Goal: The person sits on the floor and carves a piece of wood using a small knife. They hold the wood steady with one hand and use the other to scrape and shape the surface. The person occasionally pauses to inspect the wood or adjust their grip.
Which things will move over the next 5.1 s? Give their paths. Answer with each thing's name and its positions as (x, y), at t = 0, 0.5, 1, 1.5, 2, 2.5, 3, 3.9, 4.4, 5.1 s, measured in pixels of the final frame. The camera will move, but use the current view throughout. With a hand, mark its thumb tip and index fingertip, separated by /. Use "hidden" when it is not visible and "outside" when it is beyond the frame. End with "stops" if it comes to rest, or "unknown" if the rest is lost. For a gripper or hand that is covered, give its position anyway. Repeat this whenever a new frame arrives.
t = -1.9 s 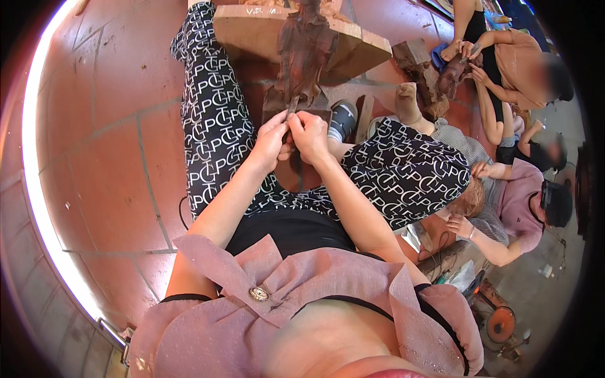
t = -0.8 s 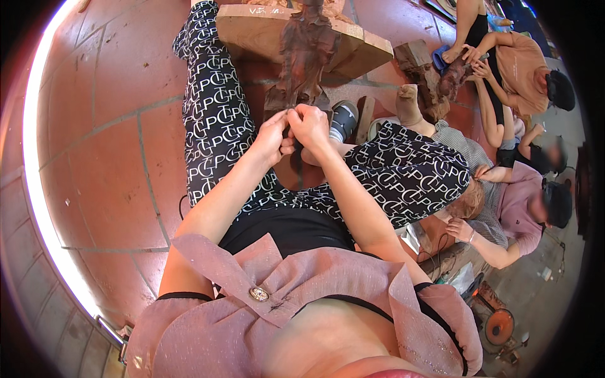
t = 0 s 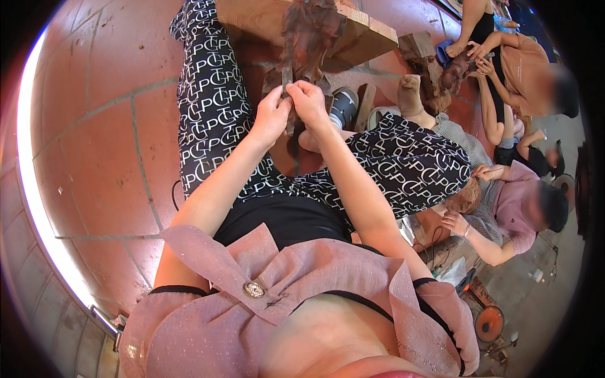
flat steel carving knife: (287, 96) (287, 103) (288, 109) (286, 111) (288, 101) (291, 88) (287, 83) (276, 88) (278, 89) (276, 95)
left hand: (291, 97)/(297, 90) (290, 101)/(296, 93) (290, 106)/(298, 103) (290, 113)/(294, 101) (290, 108)/(291, 87) (289, 94)/(294, 75) (284, 92)/(290, 75) (269, 97)/(282, 80) (271, 99)/(281, 79) (271, 106)/(276, 87)
right hand: (289, 85)/(288, 95) (288, 89)/(287, 100) (288, 96)/(287, 109) (292, 99)/(288, 109) (297, 98)/(296, 86) (297, 100)/(300, 77) (292, 101)/(297, 76) (285, 110)/(287, 82) (284, 113)/(287, 83) (287, 113)/(284, 88)

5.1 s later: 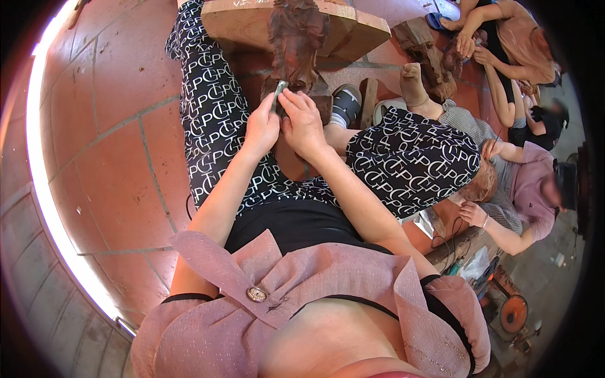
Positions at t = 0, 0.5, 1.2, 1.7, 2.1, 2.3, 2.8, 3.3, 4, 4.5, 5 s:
flat steel carving knife: (276, 102) (267, 102) (266, 86) (266, 88) (266, 88) (263, 91) (265, 88) (284, 88) (287, 81) (282, 122) (434, 71)
left hand: (273, 113)/(275, 94) (263, 116)/(269, 93) (255, 95)/(275, 72) (256, 97)/(271, 76) (253, 95)/(273, 74) (251, 98)/(271, 79) (256, 96)/(271, 75) (276, 100)/(281, 72) (279, 95)/(283, 65) (285, 111)/(290, 100) (310, 73)/(295, 36)
right hand: (289, 119)/(282, 94) (281, 125)/(276, 96) (282, 121)/(276, 89) (280, 120)/(277, 88) (279, 120)/(276, 86) (279, 122)/(274, 89) (279, 121)/(277, 88) (291, 111)/(291, 79) (296, 107)/(294, 78) (294, 109)/(290, 96) (402, 51)/(394, 44)

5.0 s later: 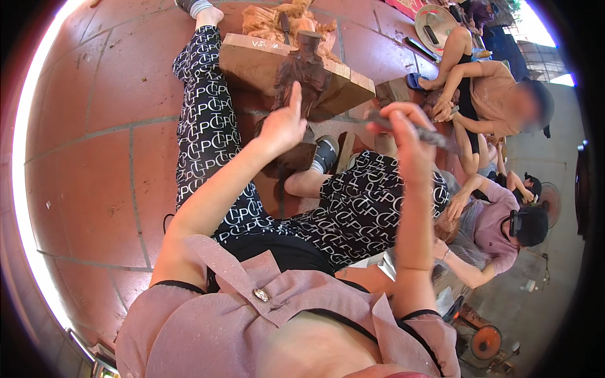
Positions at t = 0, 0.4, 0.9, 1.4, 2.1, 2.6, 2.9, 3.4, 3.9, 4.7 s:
flat steel carving knife: (412, 130) (364, 33) (340, 19) (336, 30) (324, 19) (322, 15) (315, 14) (309, 17) (312, 21) (323, 22)
dark brown wooden statue: (296, 102) (299, 101) (308, 98) (304, 96) (298, 97) stops
left hand: (302, 122)/(295, 86) (287, 144)/(297, 130) (298, 147)/(303, 133) (295, 142)/(298, 136) (333, 8)/(319, 8) (328, 3)/(316, 7) outside/(315, 7) outside/(318, 8) (321, 4)/(314, 10) (335, 11)/(321, 14)
right hand: (390, 114)/(384, 107) (343, 49)/(347, 43) (322, 33)/(325, 29) (320, 45)/(321, 43) (306, 45)/(317, 35) (307, 41)/(314, 34) (305, 38)/(317, 36) (299, 35)/(314, 32) (301, 36)/(309, 35) (306, 39)/(311, 36)

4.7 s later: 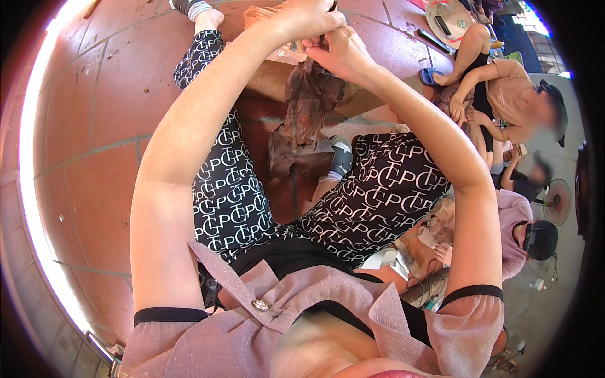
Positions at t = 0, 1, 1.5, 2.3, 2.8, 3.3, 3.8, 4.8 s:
flat steel carving knife: (327, 26) (331, 24) (337, 26) (336, 23) (321, 19) (311, 18) (289, 23) (306, 18)
left hand: (338, 15)/(324, 18) (334, 14)/(320, 14) (343, 20)/(330, 20) (343, 15)/(328, 13) (332, 12)/(320, 18) (320, 5)/(318, 15) (287, 6)/(291, 15) (315, 10)/(314, 14)
right hand: (310, 46)/(315, 42) (311, 48)/(316, 37) (314, 49)/(321, 40) (314, 47)/(320, 42) (307, 47)/(324, 45) (307, 43)/(320, 43) (302, 41)/(304, 33) (310, 38)/(317, 36)

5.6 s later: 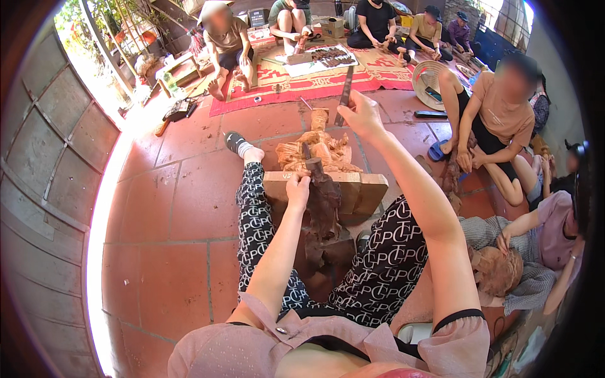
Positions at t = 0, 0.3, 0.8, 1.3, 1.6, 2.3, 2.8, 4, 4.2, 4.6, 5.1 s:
flat steel carving knife: (345, 95) (351, 99) (328, 101) (319, 112) (334, 115) (401, 169) (356, 173) (330, 176) (330, 175) (324, 175) (321, 175)
left hand: (307, 178)/(309, 175) (304, 171)/(303, 172) (300, 170)/(298, 165) (300, 172)/(300, 170) (301, 177)/(302, 174) (313, 188)/(303, 187) (333, 203)/(312, 193) unknown
right hand: (339, 108)/(345, 106) (352, 113)/(356, 111) (333, 114)/(332, 108) (325, 126)/(330, 120) (338, 129)/(342, 123) (391, 163)/(394, 163) (340, 175)/(345, 175) (326, 179)/(330, 175) (325, 179)/(329, 174) (325, 181)/(325, 176) (323, 179)/(324, 174)

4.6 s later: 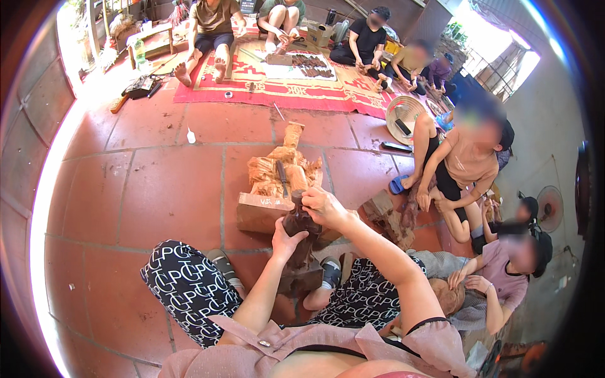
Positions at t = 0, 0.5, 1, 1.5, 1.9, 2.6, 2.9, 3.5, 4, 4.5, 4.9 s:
flat steel carving knife: (305, 206) (303, 207) (297, 205) (303, 204) (303, 203) (299, 205) (296, 207) (296, 208) (342, 238) (339, 239) (320, 226)
right hand: (305, 212)/(307, 208) (304, 211)/(306, 206) (301, 211)/(305, 206) (300, 210)/(305, 205) (302, 209)/(306, 205) (303, 210)/(305, 205) (302, 210)/(304, 205) (304, 208)/(305, 204) (322, 227)/(327, 229) (321, 227)/(326, 226) (310, 216)/(311, 213)

